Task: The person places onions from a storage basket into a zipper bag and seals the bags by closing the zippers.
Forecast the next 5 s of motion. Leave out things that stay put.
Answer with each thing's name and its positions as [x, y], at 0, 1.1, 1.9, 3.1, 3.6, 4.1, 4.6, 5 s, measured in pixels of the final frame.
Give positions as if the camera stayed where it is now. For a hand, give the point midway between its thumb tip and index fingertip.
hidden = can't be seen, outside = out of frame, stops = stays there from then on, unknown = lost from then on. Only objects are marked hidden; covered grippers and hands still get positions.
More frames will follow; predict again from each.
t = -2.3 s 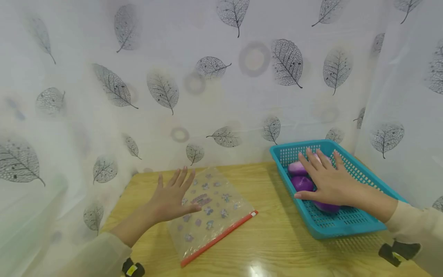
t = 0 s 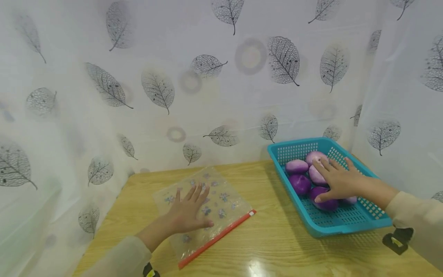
clear zipper bag with red zip: [206, 212] [206, 212] [206, 212] [204, 205] [203, 204] [203, 202] [203, 199] [205, 197]
dark purple onion: [323, 199] [323, 199] [321, 197] [320, 199] [320, 199] [319, 198] [319, 194] [316, 191]
left hand: [211, 205] [218, 217] [222, 228] [220, 229] [221, 229] [216, 214] [212, 202] [210, 194]
right hand: [314, 180] [320, 191] [321, 194] [316, 200] [317, 203] [316, 204] [315, 198] [312, 194]

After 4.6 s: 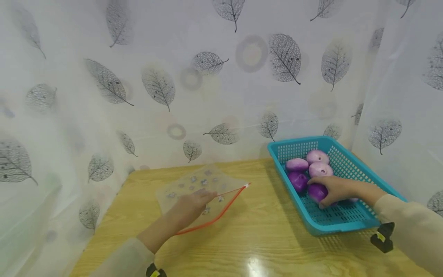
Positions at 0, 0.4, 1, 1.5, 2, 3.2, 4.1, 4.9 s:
clear zipper bag with red zip: [203, 197] [205, 195] [207, 189] [205, 178] [205, 173] [213, 182] [210, 190] [211, 193]
dark purple onion: [318, 193] [316, 190] [313, 181] [312, 172] [311, 160] [267, 162] [229, 175] [222, 185]
left hand: [212, 200] [210, 192] [205, 177] [204, 166] [206, 160] [215, 169] [217, 172] [218, 164]
right hand: [315, 197] [311, 193] [308, 182] [305, 173] [303, 159] [260, 168] [224, 178] [215, 190]

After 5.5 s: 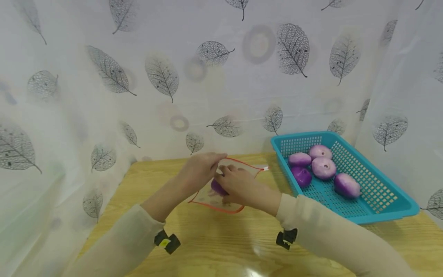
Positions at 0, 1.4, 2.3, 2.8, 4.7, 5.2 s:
clear zipper bag with red zip: [218, 192] [214, 175] [213, 172] [212, 170] [214, 170] [213, 173]
dark purple onion: [219, 186] [204, 180] stops
left hand: [222, 158] [208, 141] stops
right hand: [217, 189] [260, 159] [313, 156] [334, 156] unknown

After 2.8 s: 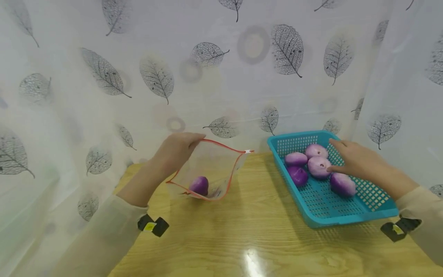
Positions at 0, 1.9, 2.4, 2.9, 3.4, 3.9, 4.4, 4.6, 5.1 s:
purple and white onion: [343, 185] hidden hidden [336, 169] [314, 161] [289, 163] [271, 166] [265, 168] [240, 169]
left hand: [202, 139] [203, 141] [202, 142] [203, 139] [205, 140] [207, 141] [208, 141] [208, 141] [211, 142]

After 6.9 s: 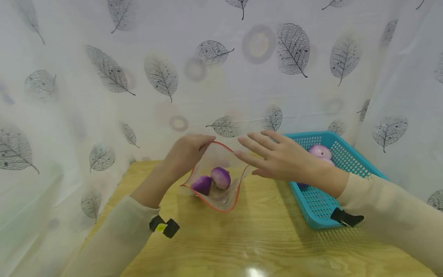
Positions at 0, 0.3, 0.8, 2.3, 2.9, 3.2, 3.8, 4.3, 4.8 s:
dark purple onion: [302, 185] [302, 185] [302, 185] [302, 185] [302, 185] [302, 185] [300, 178] stops
right hand: [243, 163] [256, 154] [272, 143] [287, 153] [294, 169] [297, 175] [297, 180] [297, 187] unknown

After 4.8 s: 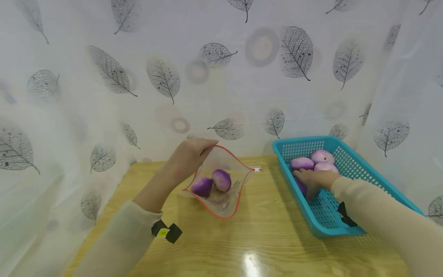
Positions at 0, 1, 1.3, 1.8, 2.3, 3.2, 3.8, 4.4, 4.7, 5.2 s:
dark purple onion: [302, 184] [303, 181] [306, 177] [307, 166] [309, 161] [305, 158] [300, 154] [293, 147] [286, 146] [275, 153]

